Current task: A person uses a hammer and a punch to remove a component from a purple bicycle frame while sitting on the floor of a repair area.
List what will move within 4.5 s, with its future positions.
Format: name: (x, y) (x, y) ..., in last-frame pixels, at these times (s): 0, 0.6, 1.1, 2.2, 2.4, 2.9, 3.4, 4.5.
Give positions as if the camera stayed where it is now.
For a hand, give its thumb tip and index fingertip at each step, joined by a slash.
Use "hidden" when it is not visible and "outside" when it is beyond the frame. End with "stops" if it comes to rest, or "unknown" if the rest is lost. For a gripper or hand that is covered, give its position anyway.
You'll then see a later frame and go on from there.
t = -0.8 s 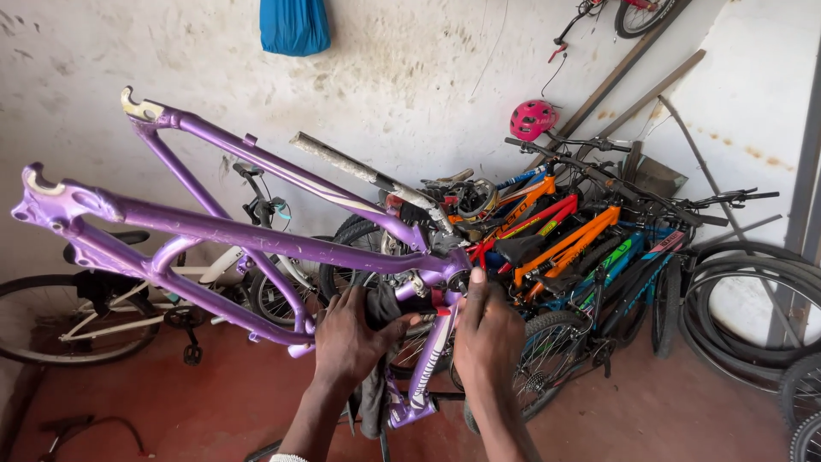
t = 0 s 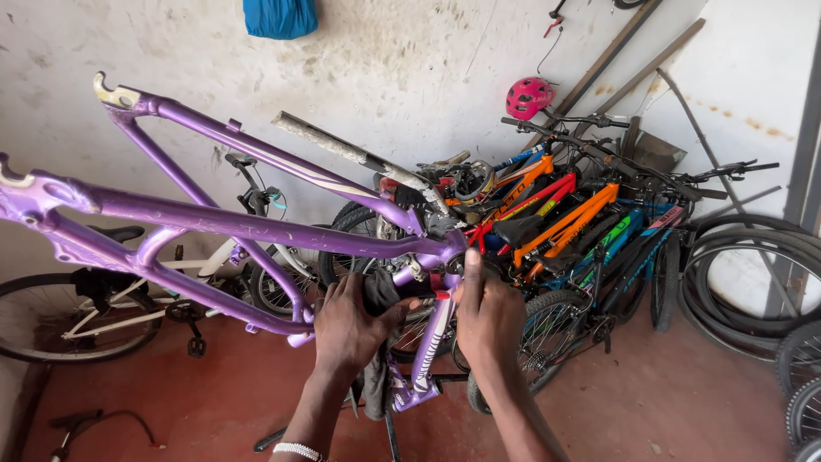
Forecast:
right hand: (473, 254)/(458, 299) (441, 267)/(483, 257) (479, 253)/(464, 293) (450, 259)/(473, 276) (490, 251)/(451, 301) (477, 242)/(447, 286) (452, 251)/(461, 279) (518, 333)/(469, 354)

